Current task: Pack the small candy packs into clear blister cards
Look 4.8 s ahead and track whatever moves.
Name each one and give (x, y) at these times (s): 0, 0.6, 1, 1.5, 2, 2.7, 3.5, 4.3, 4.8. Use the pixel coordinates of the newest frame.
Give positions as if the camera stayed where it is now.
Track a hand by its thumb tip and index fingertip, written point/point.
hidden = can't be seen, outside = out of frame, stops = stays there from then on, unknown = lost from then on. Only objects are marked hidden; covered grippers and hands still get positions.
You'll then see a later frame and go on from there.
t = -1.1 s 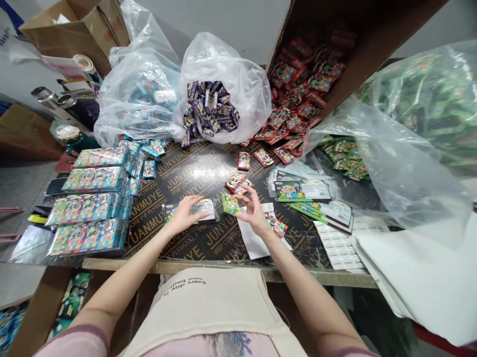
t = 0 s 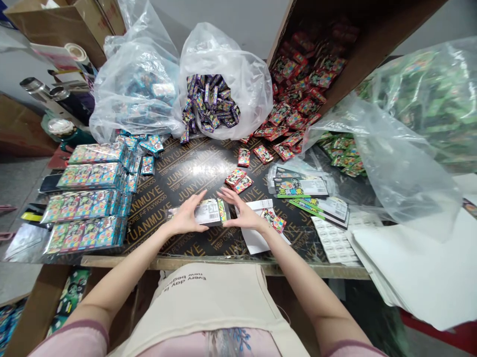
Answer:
clear blister card sleeve: (203, 211) (222, 227) (226, 236) (227, 240) (226, 241) (224, 236) (218, 238) (201, 222) (216, 223)
left hand: (207, 225)/(207, 188) (206, 199)/(209, 202) (214, 206)/(210, 201) (216, 209)/(212, 203) (224, 216)/(226, 215) (221, 210)/(225, 211) (221, 210)/(217, 212) (206, 242)/(221, 230) (214, 208)/(215, 195)
right hand: (224, 224)/(224, 188) (226, 196)/(231, 193) (230, 200)/(233, 194) (229, 206)/(229, 206) (238, 213)/(230, 214) (266, 203)/(264, 206) (218, 207)/(224, 207) (267, 203)/(262, 203) (275, 204)/(269, 206)

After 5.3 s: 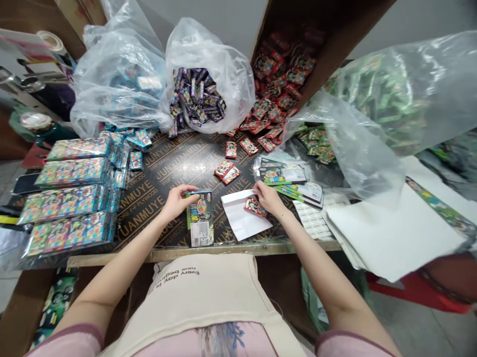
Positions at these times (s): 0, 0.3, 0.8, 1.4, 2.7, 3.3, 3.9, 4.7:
clear blister card sleeve: (200, 218) (202, 219) (202, 221) (201, 223) (122, 204) (79, 234) (67, 232) (75, 229)
red candy pack: (256, 206) (256, 206) (256, 206) (256, 206) (256, 206) (256, 206) (256, 206) (278, 207)
white label backing sheet: (245, 215) (245, 215) (245, 215) (245, 215) (245, 215) (245, 215) (245, 215) (245, 205)
left hand: (199, 197)/(199, 191) (200, 197)/(200, 195) (199, 199)/(202, 198) (200, 202)/(199, 201) (105, 226)/(118, 203) (85, 250)/(96, 228) (110, 227)/(96, 213) (231, 202)/(236, 201)
right hand: (257, 191)/(256, 193) (255, 178)/(259, 177) (208, 194)/(212, 187) (197, 197)/(204, 196) (195, 180)/(196, 179) (33, 99)/outside (164, 196)/(155, 172) (275, 209)/(282, 196)

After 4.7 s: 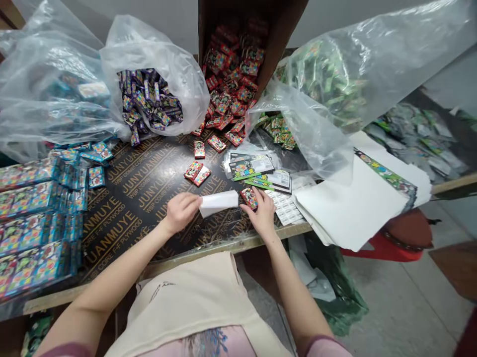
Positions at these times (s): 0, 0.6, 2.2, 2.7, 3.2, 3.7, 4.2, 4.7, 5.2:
white label backing sheet: (219, 203) (424, 298) hidden hidden hidden hidden hidden hidden hidden
white barcode label sheet: hidden hidden (216, 196) (189, 189) (191, 181) (192, 181) (196, 198) (197, 213) (200, 212)
left hand: (198, 205)/(204, 203) (213, 227)/(213, 208) (200, 191)/(208, 198) (171, 189)/(183, 185) (177, 200)/(177, 195) (183, 206)/(183, 193) (176, 197)/(175, 200) (183, 207)/(178, 205) (185, 204)/(184, 205)
right hand: (245, 203)/(250, 188) (420, 307)/(448, 314) unknown

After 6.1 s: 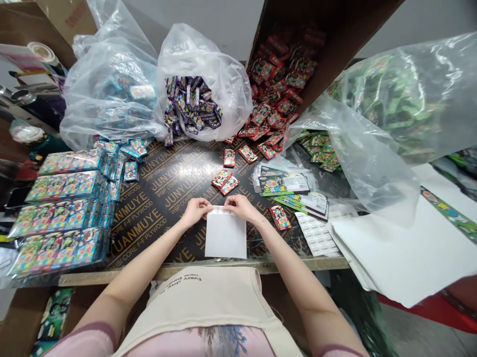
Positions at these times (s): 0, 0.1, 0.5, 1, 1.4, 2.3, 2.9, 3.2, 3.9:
white barcode label sheet: (226, 233) (226, 228) (228, 224) (239, 230) stops
red candy pack: (229, 184) (228, 185) (234, 179) (252, 206) (253, 207) stops
clear blister card sleeve: (285, 183) (285, 183) (285, 183) (285, 183) (285, 183) (256, 169) (195, 224) (195, 229) (200, 222)
left hand: (216, 207)/(211, 208) (215, 205)/(209, 206) (215, 203)/(209, 205) (189, 179)/(185, 172) (157, 160)/(137, 154) (201, 191)/(201, 176) (194, 205)/(212, 206) (201, 215)/(209, 207) (199, 201)/(189, 215)
right hand: (221, 205)/(225, 206) (221, 197)/(226, 188) (229, 188)/(237, 170) (250, 213)/(261, 195) (240, 204)/(245, 189) (271, 169)/(272, 167) (200, 199)/(208, 189) (199, 214)/(199, 201) (205, 194)/(217, 203)

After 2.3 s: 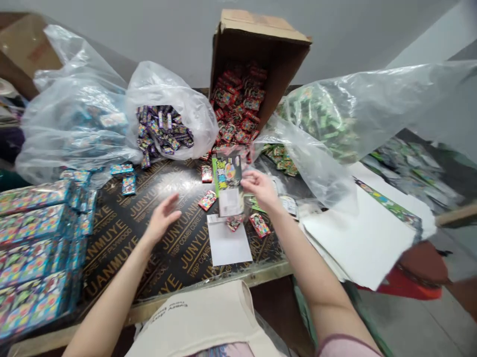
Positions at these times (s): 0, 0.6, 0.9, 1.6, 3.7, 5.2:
clear blister card sleeve: (228, 183) (174, 247) (173, 254) (175, 246) (167, 222) (178, 256)
left hand: (178, 211)/(179, 195) (173, 226)/(191, 225) (180, 236)/(189, 226) (177, 222)/(169, 237) (168, 242)/(174, 236) (179, 244)/(180, 232)
right hand: (240, 182)/(242, 179) (177, 220)/(185, 208) (178, 236)/(178, 221) (181, 214)/(195, 220) unknown

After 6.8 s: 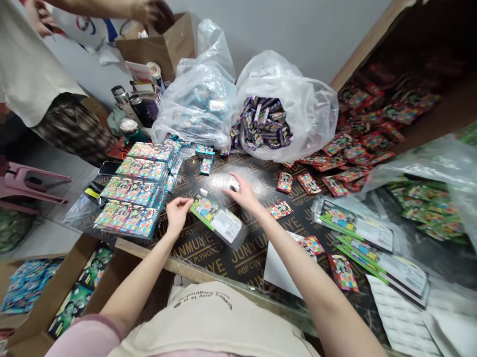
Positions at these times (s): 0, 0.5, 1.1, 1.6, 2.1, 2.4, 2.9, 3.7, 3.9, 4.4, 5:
clear blister card sleeve: (218, 220) (207, 220) (207, 220) (216, 226) (221, 219) (218, 218) (220, 217) (213, 213) (213, 213) (219, 214) (229, 215)
blue candy pack: (206, 166) (210, 177) (232, 211) (249, 233) (242, 222) hidden hidden hidden hidden hidden hidden
purple candy pack: hidden hidden hidden hidden hidden hidden (256, 142) (244, 219) (248, 216) (259, 218) (255, 219)
left hand: (195, 201)/(193, 202) (198, 202)/(196, 196) (231, 214)/(227, 208) (226, 242)/(239, 211) (228, 233)/(233, 199) (226, 234)/(245, 211) (230, 236)/(243, 225) (247, 212)/(242, 217) (243, 210)/(251, 220) (247, 223)/(242, 205) (235, 230)/(240, 194)
right hand: (224, 189)/(229, 173) (209, 187)/(205, 170) (231, 224)/(239, 199) (249, 247)/(250, 223) (250, 227)/(253, 207) (253, 175)/(255, 166) (251, 147)/(258, 145) (246, 232)/(247, 203) (245, 235)/(255, 203) (258, 232)/(265, 207) (254, 234)/(266, 205)

